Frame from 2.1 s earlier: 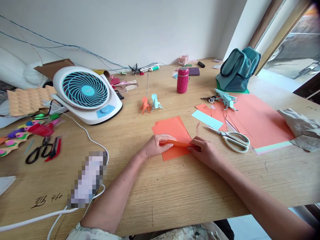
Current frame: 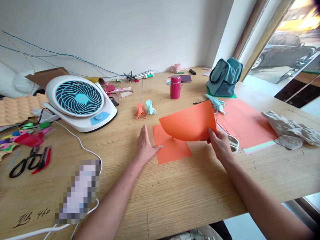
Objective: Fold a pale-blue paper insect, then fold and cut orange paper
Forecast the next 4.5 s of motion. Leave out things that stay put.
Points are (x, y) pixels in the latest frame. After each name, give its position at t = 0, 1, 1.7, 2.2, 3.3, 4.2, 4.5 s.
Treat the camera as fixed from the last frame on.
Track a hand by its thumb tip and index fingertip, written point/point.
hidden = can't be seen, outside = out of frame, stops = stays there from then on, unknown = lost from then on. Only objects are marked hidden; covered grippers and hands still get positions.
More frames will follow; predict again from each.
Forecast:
orange paper sheet: (191, 123) (202, 124) stops
orange paper sheet: (173, 147) (172, 144) (171, 164) (188, 199) (184, 147) (171, 163) (171, 162)
left hand: (161, 145)/(146, 124) (164, 147)/(163, 136) (154, 138)/(156, 136) (154, 137)/(155, 136) (153, 134)/(157, 137) (155, 140)/(159, 139) (155, 141)/(159, 139)
right hand: (208, 129)/(207, 138) (221, 127)/(229, 117) (181, 200)/(174, 171) (215, 229)/(198, 210) (204, 154)/(197, 154) (192, 177)/(178, 170) (190, 176)/(177, 170)

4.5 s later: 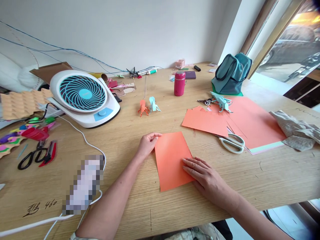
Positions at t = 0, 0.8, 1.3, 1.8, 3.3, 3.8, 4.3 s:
left hand: (159, 138)/(162, 137) (158, 138)/(162, 137) (157, 138)/(161, 136) (155, 138)/(158, 136) (88, 183)/(73, 168) (94, 180)/(84, 164) (94, 180)/(83, 164)
right hand: (194, 175)/(180, 167) (195, 176)/(181, 168) (193, 175)/(182, 169) (194, 176)/(182, 169) (186, 157)/(176, 152) stops

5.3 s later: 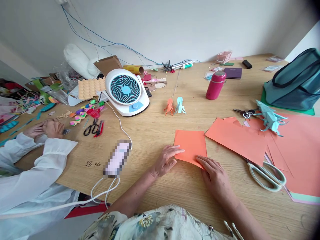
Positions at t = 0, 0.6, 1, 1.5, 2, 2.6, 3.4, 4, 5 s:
orange paper sheet: (190, 147) (190, 147) (189, 149) (190, 152) (189, 151) (194, 161) (198, 153) (197, 155) (193, 160)
left hand: (179, 162)/(186, 152) (181, 155)/(182, 156) (181, 157)/(179, 161) (179, 157)/(169, 161) (175, 151)/(167, 158) (168, 144)/(171, 145) (168, 151)/(173, 148) (167, 149)/(168, 151) (156, 195)/(151, 209)
right hand: (204, 168)/(196, 159) (204, 169)/(196, 162) (205, 171)/(198, 169) (207, 171)/(211, 180) (206, 168)/(207, 173) (213, 168)/(214, 164) (221, 160)/(219, 159) (219, 161)/(217, 160) (215, 165)/(212, 164)

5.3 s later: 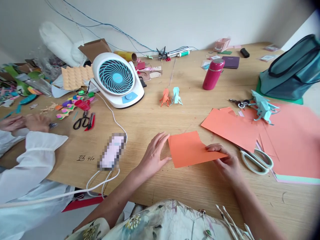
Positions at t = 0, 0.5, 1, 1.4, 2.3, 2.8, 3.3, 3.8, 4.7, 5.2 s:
orange paper sheet: (190, 149) (184, 150) (183, 147) (183, 147) (181, 156) (181, 152) (183, 148) (185, 149) (180, 143) (180, 149)
left hand: (167, 155)/(169, 136) (175, 153)/(178, 150) (175, 160)/(177, 158) (175, 155)/(170, 160) (180, 175)/(185, 174) (185, 162)/(182, 168) (190, 151)/(181, 150) (183, 149)/(176, 149) (189, 155)/(189, 158) (187, 148)/(183, 151)
right hand: (210, 154)/(208, 152) (201, 157)/(198, 156) (200, 166)/(196, 161) (201, 160)/(202, 159) (208, 173)/(200, 170) (206, 166)/(206, 168) (204, 160)/(204, 163) (209, 164)/(207, 164) (203, 158)/(201, 158) (205, 159)/(201, 156)

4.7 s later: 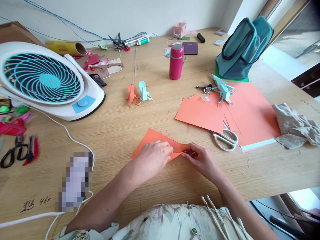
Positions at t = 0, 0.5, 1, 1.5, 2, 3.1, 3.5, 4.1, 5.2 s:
orange paper sheet: (158, 145) (159, 152) (157, 160) (164, 164) (166, 166) (168, 167) (168, 167) (168, 167) (163, 163)
left hand: (169, 156)/(170, 159) (166, 149)/(162, 153) (165, 151)/(162, 155) (167, 154)/(167, 158) (168, 156)/(168, 162) (168, 159)/(166, 165) (167, 160)/(166, 166) (167, 160)/(166, 167) (159, 152)/(157, 155)
right hand: (183, 154)/(182, 154) (184, 155)/(181, 153) (187, 151)/(186, 146) (190, 147)/(184, 144) (191, 149)/(186, 146) (195, 147)/(189, 146) stops

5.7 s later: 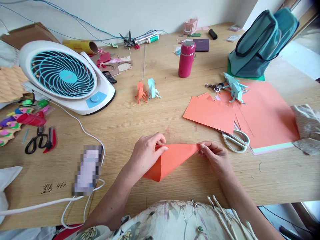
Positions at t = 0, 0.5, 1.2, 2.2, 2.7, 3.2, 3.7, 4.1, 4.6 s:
orange paper sheet: (169, 159) (166, 159) (165, 159) (161, 155) stops
left hand: (164, 147)/(164, 146) (164, 146)/(166, 144) (165, 145)/(165, 144) (172, 172)/(174, 154) (173, 171)/(175, 153) (177, 172)/(177, 153) (181, 176)/(180, 152) (185, 180)/(183, 153) (186, 181)/(186, 153)
right hand: (200, 145)/(199, 148) (197, 148)/(197, 151) (196, 152)/(196, 154) (197, 157)/(185, 151) (198, 158)/(186, 150) (202, 162)/(189, 151) (201, 165)/(190, 154) (199, 167)/(190, 157) (198, 168)/(188, 158)

